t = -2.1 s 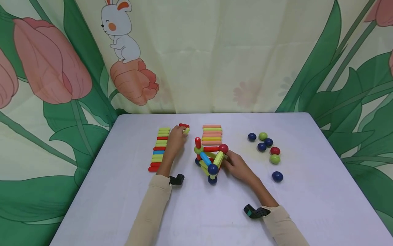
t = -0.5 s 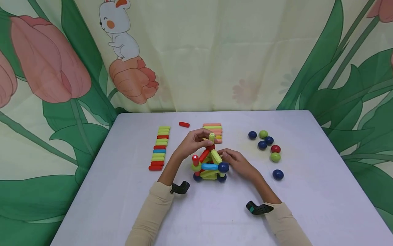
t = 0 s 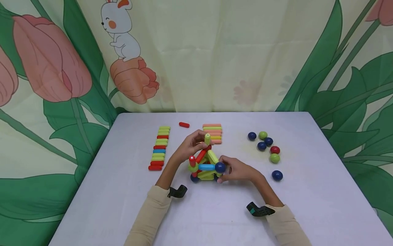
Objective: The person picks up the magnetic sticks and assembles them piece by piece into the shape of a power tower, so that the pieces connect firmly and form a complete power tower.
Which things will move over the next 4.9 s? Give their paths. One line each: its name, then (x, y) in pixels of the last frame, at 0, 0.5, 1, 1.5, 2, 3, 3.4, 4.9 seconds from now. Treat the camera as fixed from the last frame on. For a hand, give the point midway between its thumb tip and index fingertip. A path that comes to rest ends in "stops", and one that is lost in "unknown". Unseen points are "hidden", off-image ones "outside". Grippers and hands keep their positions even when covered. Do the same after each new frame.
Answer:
magnetic stick and ball tower: (206, 167) (207, 164) (211, 162) (213, 165) (212, 168) (208, 172) (205, 175) (205, 169)
short green magnetic stick: (208, 139) (202, 139) (202, 140) (201, 146) (199, 153) (191, 164) (189, 173) (196, 171)
short red magnetic stick: (184, 124) (184, 124) (186, 126) (191, 126) (222, 142) (211, 146) (202, 149) (193, 146)
dark blue magnetic ball: (262, 146) (262, 146) (262, 146) (262, 146) (262, 146) (262, 146) (262, 146) (233, 139)
left hand: (210, 141) (198, 129) (188, 126) (195, 129) (223, 142) (216, 152) (208, 155) (197, 152)
right hand: (220, 174) (219, 170) (224, 162) (226, 161) (224, 161) (217, 164) (222, 158) (237, 139)

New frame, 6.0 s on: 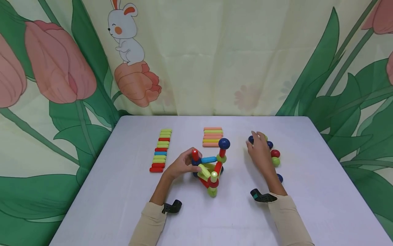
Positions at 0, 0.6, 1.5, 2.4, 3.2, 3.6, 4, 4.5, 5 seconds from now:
magnetic stick and ball tower: (209, 171) (214, 167) (214, 165) (214, 166) (212, 164) (209, 164) (207, 164) (206, 165) (203, 163)
short green magnetic stick: (214, 177) (229, 165) (230, 158) (229, 157) (226, 150) (221, 142) (213, 142) (206, 143) (199, 141)
short red magnetic stick: (195, 155) (200, 163) (203, 164) (206, 169) (212, 170) (219, 167) (219, 166) (219, 165) (217, 160)
dark blue magnetic ball: (224, 143) (215, 134) (208, 133) (204, 137) (197, 140) (195, 145) (191, 150) (190, 157) (188, 157)
dark blue magnetic ball: (251, 139) (240, 143) (233, 150) (233, 149) (229, 141) (222, 134) (213, 133) (206, 134) (199, 132)
dark blue magnetic ball: (270, 145) (270, 145) (270, 145) (269, 145) (259, 128) (219, 157) (220, 157) (220, 157) (217, 151)
left hand: (204, 163) (209, 167) (200, 153) (207, 150) (206, 155) (204, 157) (202, 159) (203, 169) (202, 168)
right hand: (253, 137) (240, 142) (243, 141) (271, 144) (262, 128) (222, 159) (222, 159) (224, 148) (218, 147)

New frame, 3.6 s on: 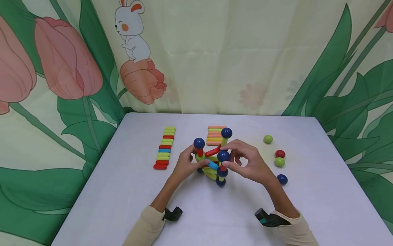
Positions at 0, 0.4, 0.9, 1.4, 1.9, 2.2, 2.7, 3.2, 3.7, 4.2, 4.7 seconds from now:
magnetic stick and ball tower: (213, 163) (211, 162) (210, 164) (207, 162) (204, 160) stops
short green magnetic stick: (225, 141) (217, 140) (210, 142) (203, 140) (195, 138) (195, 138) (198, 137) stops
short red magnetic stick: (223, 166) (223, 165) (223, 164) (220, 158) (216, 152) (217, 152) stops
dark blue magnetic ball: (199, 143) (195, 148) (194, 155) (192, 155) (191, 154) stops
dark blue magnetic ball: (227, 133) (218, 131) (210, 132) (203, 130) (194, 129) (194, 129) (198, 128) stops
dark blue magnetic ball: (223, 156) (224, 156) (224, 155) (221, 150) (217, 144) (216, 143) (217, 145) stops
long pink magnetic stick: (214, 143) (214, 143) (214, 143) (213, 144) (216, 134) (211, 135) (206, 141) (206, 143) stops
left hand: (208, 156) (206, 158) (207, 167) (205, 167) (203, 164) (203, 164) (203, 164) (201, 160) (200, 146) (201, 151) (196, 145)
right hand: (227, 157) (226, 158) (228, 147) (221, 146) (222, 144) (217, 144) (214, 147) (213, 147) (213, 146) (217, 143) (218, 141)

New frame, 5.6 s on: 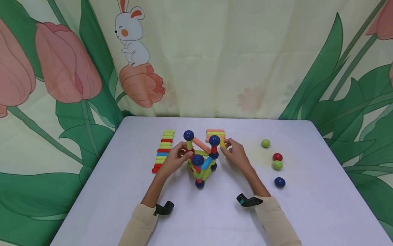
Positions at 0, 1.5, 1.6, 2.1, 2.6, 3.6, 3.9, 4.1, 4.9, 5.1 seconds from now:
short green magnetic stick: (190, 145) (188, 154) (188, 154) (189, 155) (197, 160) (207, 169) (211, 172) (213, 171) (216, 168) (215, 168)
short red magnetic stick: (214, 149) (208, 142) (208, 142) (207, 142) (199, 138) (191, 149) (189, 155) (189, 158) (189, 162) (189, 162)
dark blue magnetic ball: (198, 160) (216, 155) (216, 155) (216, 156) (223, 141) (217, 135) (213, 136) (210, 135) (205, 134) (205, 134)
dark blue magnetic ball: (189, 135) (186, 145) (186, 145) (186, 146) (194, 151) (207, 160) (211, 163) (213, 163) (217, 160) (216, 160)
dark blue magnetic ball: (214, 140) (208, 132) (208, 132) (209, 133) (199, 129) (190, 141) (188, 147) (188, 150) stops
long pink magnetic stick: (201, 145) (198, 146) (198, 146) (199, 146) (199, 145) (197, 157) (198, 161) stops
long yellow magnetic stick: (222, 142) (213, 143) (213, 143) (211, 146) (210, 143) (206, 146) (202, 149) (201, 149) stops
long pink magnetic stick: (209, 138) (209, 138) (209, 138) (209, 138) (209, 138) (213, 140) (215, 140) (215, 141) (217, 142) (213, 146)
left hand: (195, 150) (199, 158) (199, 157) (200, 159) (203, 157) (195, 154) (196, 159) (197, 162) (198, 164) (199, 164)
right hand: (224, 146) (215, 150) (214, 150) (214, 153) (223, 151) (223, 147) (218, 141) (218, 142) (220, 144) (217, 153)

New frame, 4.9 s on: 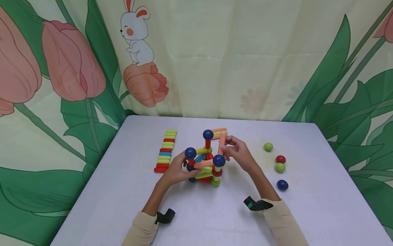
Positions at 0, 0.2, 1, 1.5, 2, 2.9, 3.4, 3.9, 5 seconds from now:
short green magnetic stick: (218, 169) (218, 169) (218, 169) (218, 168) (218, 168) (201, 164) (198, 164) stops
short red magnetic stick: (191, 162) (191, 162) (191, 162) (191, 161) (191, 160) (190, 143) (189, 143) (194, 143) hidden
dark blue magnetic ball: (208, 135) (208, 135) (208, 135) (209, 135) (210, 135) (216, 134) (216, 136) (220, 142) (221, 143)
dark blue magnetic ball: (219, 161) (219, 161) (219, 160) (219, 161) (219, 160) (200, 156) (197, 156) stops
dark blue magnetic ball: (190, 153) (191, 153) (190, 153) (190, 153) (191, 151) (189, 134) (189, 134) (194, 134) (196, 133)
long pink magnetic stick: (204, 163) (203, 163) (204, 163) (204, 163) (204, 162) (193, 151) (192, 151) hidden hidden
long yellow magnetic stick: (201, 151) (201, 151) (201, 150) (201, 150) (202, 149) (201, 141) (201, 142) (205, 143) (206, 143)
long pink magnetic stick: (222, 143) (218, 148) (215, 147) (213, 147) (213, 148) (210, 151) (208, 153) (209, 156) (210, 157)
short red magnetic stick: (160, 170) (160, 170) (160, 170) (160, 170) (160, 170) (160, 170) (161, 169) (165, 168) (194, 144)
left hand: (200, 165) (201, 165) (201, 164) (201, 164) (200, 162) (190, 150) (167, 170) (169, 170) (195, 136)
right hand: (223, 145) (220, 153) (215, 139) (210, 139) (212, 139) (215, 152) (213, 154) (215, 160) (215, 162)

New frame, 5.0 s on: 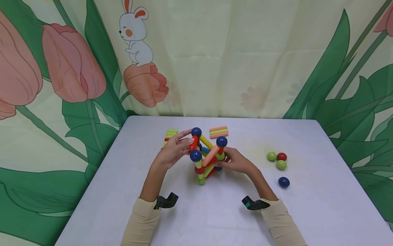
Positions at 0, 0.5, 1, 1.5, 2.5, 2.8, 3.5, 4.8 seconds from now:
magnetic stick and ball tower: (207, 156) (207, 156) (206, 156) (207, 155) (206, 169) (206, 170) (206, 170) (206, 165)
short green magnetic stick: (198, 164) (198, 164) (199, 164) (202, 164) (215, 182) (215, 181) (215, 181) (219, 174)
short red magnetic stick: hidden hidden hidden (195, 141) (192, 164) (192, 163) (192, 164) (192, 167)
dark blue magnetic ball: (222, 141) (222, 142) (222, 139) (222, 137) (218, 144) (217, 144) (217, 144) (210, 140)
dark blue magnetic ball: (196, 156) (196, 156) (197, 156) (201, 156) (215, 174) (215, 174) (215, 173) (220, 167)
dark blue magnetic ball: (196, 132) (196, 132) (196, 131) (195, 132) (191, 154) (191, 155) (191, 157) (190, 158)
long yellow magnetic stick: (206, 142) (207, 142) (207, 141) (207, 140) (205, 156) (206, 157) (209, 157) (203, 155)
short red magnetic stick: (194, 143) (196, 143) (196, 142) (198, 142) (203, 163) (203, 163) (203, 164) (205, 162)
short red magnetic stick: (165, 164) (165, 164) (165, 164) (166, 165) (189, 137) (201, 141) (205, 148) (200, 147)
left hand: (195, 135) (196, 135) (179, 148) (171, 169) (193, 135) (207, 137) (213, 145) (210, 167)
right hand: (216, 161) (216, 161) (217, 156) (219, 149) (216, 159) (217, 160) (216, 159) (220, 168)

